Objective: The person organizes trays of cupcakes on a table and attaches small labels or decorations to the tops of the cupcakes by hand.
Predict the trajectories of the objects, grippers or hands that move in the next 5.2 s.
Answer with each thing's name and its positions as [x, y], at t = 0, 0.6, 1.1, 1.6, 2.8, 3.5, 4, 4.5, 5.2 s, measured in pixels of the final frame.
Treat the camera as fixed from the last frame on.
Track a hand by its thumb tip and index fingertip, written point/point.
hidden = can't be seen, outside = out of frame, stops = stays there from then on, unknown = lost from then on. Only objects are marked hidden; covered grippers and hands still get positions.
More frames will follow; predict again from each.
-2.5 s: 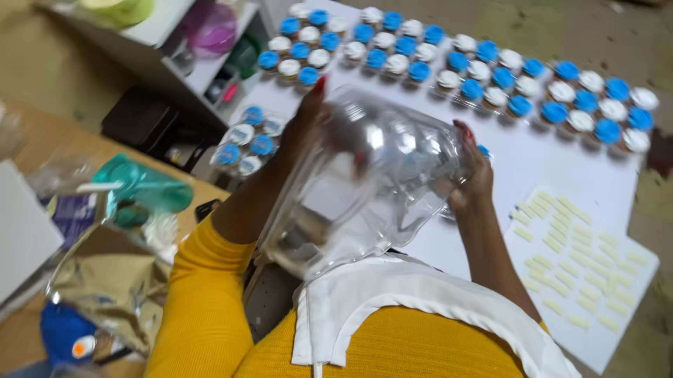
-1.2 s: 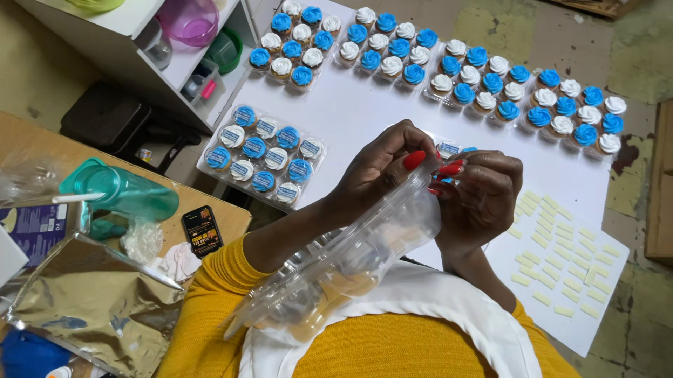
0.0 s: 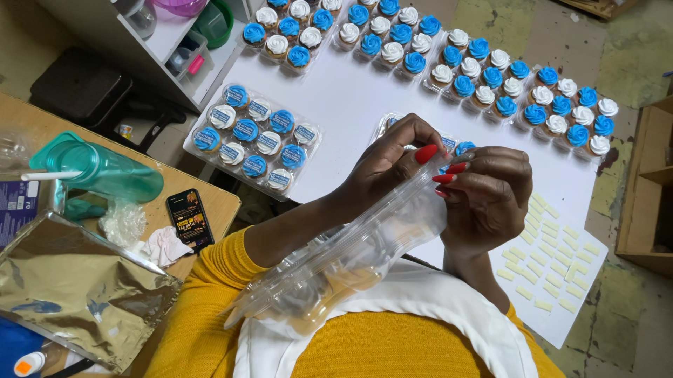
clear plastic lid: [342, 255] [342, 249] [343, 247] [324, 244] [295, 267] [291, 292] [291, 291] [293, 289] [300, 284]
clear plastic lid stack: [339, 252] [339, 246] [340, 243] [322, 240] [292, 264] [288, 288] [288, 287] [291, 285] [298, 280]
left hand: [424, 156]/[444, 150] [428, 153]/[447, 148] [428, 150]/[446, 146] [399, 147]/[418, 148] [350, 153]/[356, 181] [401, 216]/[415, 233] [409, 209]/[414, 226] [413, 203]/[411, 221] [413, 202]/[413, 219]
right hand: [443, 189]/[449, 179] [434, 179]/[442, 179] [450, 164]/[465, 158] [423, 159]/[432, 154] [374, 187]/[377, 181] [412, 271]/[422, 259] [420, 259]/[429, 253] [418, 250]/[429, 247] [420, 246]/[426, 236]

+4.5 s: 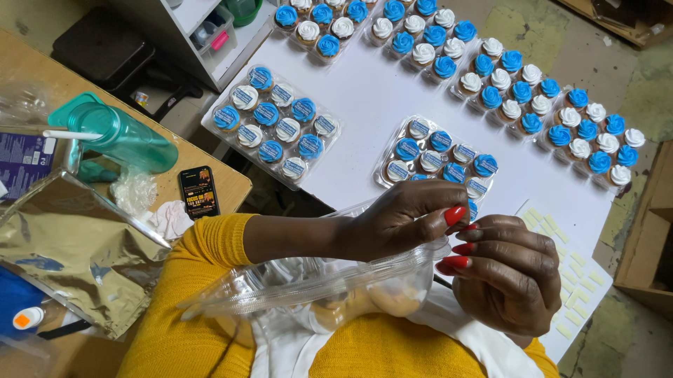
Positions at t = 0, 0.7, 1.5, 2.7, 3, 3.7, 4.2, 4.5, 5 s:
clear plastic lid: [316, 281] [323, 276] [328, 277] [333, 276] [332, 273] [327, 263] [328, 261] [327, 261] [328, 255]
clear plastic lid stack: [313, 277] [321, 272] [325, 273] [330, 272] [329, 268] [324, 259] [325, 257] [325, 256] [326, 251]
left hand: [454, 210]/[444, 228] [455, 210]/[445, 227] [461, 214]/[459, 228] [460, 212]/[453, 225] [448, 204]/[438, 216] [433, 186]/[449, 188] [427, 180]/[453, 177] [427, 179]/[447, 185] [423, 178]/[442, 180]
right hand: [449, 259]/[461, 258] [450, 254]/[457, 245] [446, 260]/[459, 258] [425, 255]/[456, 239] [427, 245]/[445, 233] [433, 202]/[443, 200] [433, 215]/[438, 204] [428, 213]/[425, 207] [424, 216]/[430, 209]

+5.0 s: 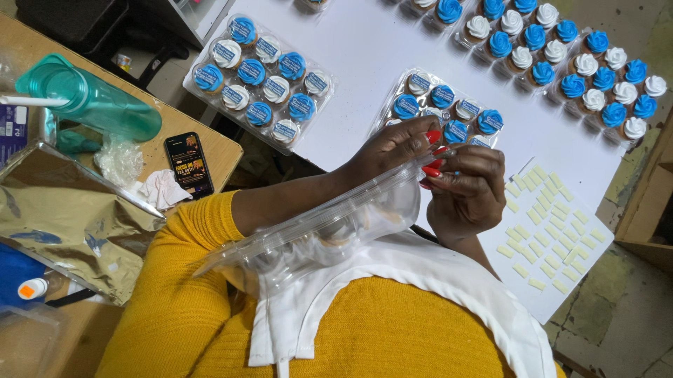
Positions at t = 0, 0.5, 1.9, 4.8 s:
clear plastic lid: [321, 224] [315, 229] [303, 229] hidden
clear plastic lid stack: [318, 219] [307, 224] [284, 215] [107, 233]
left hand: [422, 138]/[443, 139] [416, 128]/[426, 141] [347, 111]/[354, 144] outside
right hand: [421, 180]/[427, 172] [414, 172]/[417, 154] [370, 180]/[374, 168] unknown

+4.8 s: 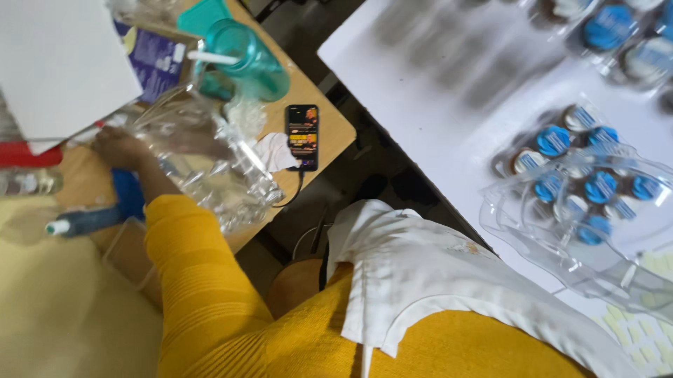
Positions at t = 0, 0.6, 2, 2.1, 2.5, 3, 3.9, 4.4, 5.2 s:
clear plastic lid: hidden outside [602, 163] [601, 161] [597, 161] [593, 163] [586, 162] stops
clear plastic lid stack: [205, 163] [210, 154] [281, 118] stops
tray of labeled cupcakes: [573, 173] [573, 173] [573, 173] [573, 173] [573, 173] [588, 165] [615, 160] stops
left hand: [97, 124]/[103, 129] [172, 90]/[151, 83] [572, 131]/[566, 84] [574, 131]/[566, 85] [577, 127]/[567, 83] [568, 133]/[564, 87] [567, 130]/[567, 85] [562, 132]/[564, 87] [560, 135]/[559, 89]

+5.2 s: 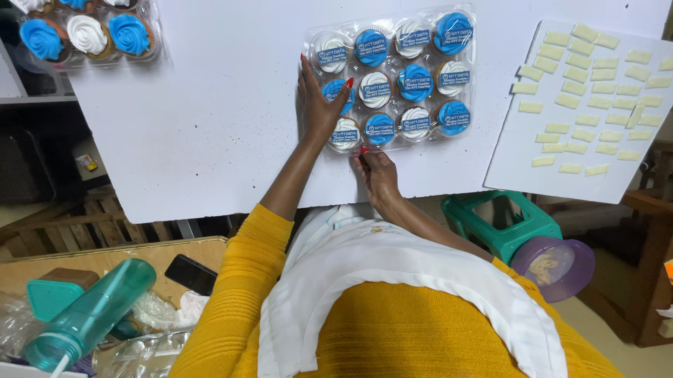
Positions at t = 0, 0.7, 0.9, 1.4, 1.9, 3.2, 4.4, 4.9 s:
left hand: [348, 84]/[301, 54] [339, 50]/[287, 16] [354, 11]/outside [349, 43]/[353, 42] [348, 49]/[354, 48] [330, 104]/[306, 82] unknown
right hand: [362, 152]/[364, 151] [389, 162]/[380, 161] [476, 21]/[469, 0] [429, 28]/[419, 26] [432, 41]/[423, 39] [466, 80]/[468, 73] unknown

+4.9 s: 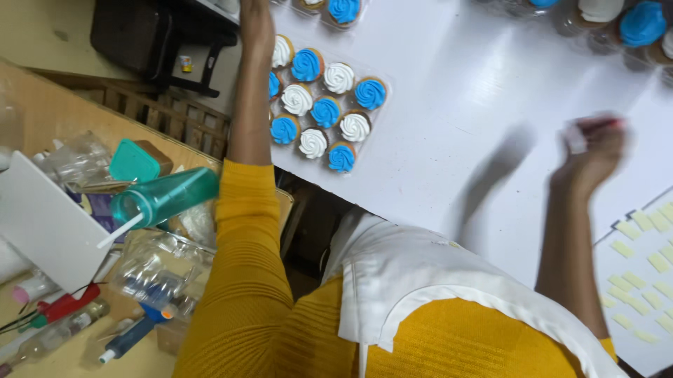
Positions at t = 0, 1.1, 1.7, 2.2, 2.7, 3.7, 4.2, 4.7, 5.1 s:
tray of blue and white cupcakes: outside outside outside outside outside [631, 166] [526, 138] [548, 139] [548, 139]
left hand: [225, 24]/[236, 19] [296, 11]/outside outside outside outside [515, 174]/[520, 157] [431, 141]/[440, 131] [399, 35]/[417, 6] [287, 83]/[305, 52]
right hand: [654, 128]/[650, 120] [531, 127]/[522, 114] outside outside outside outside [601, 182]/[605, 169] [594, 71]/[630, 50] outside

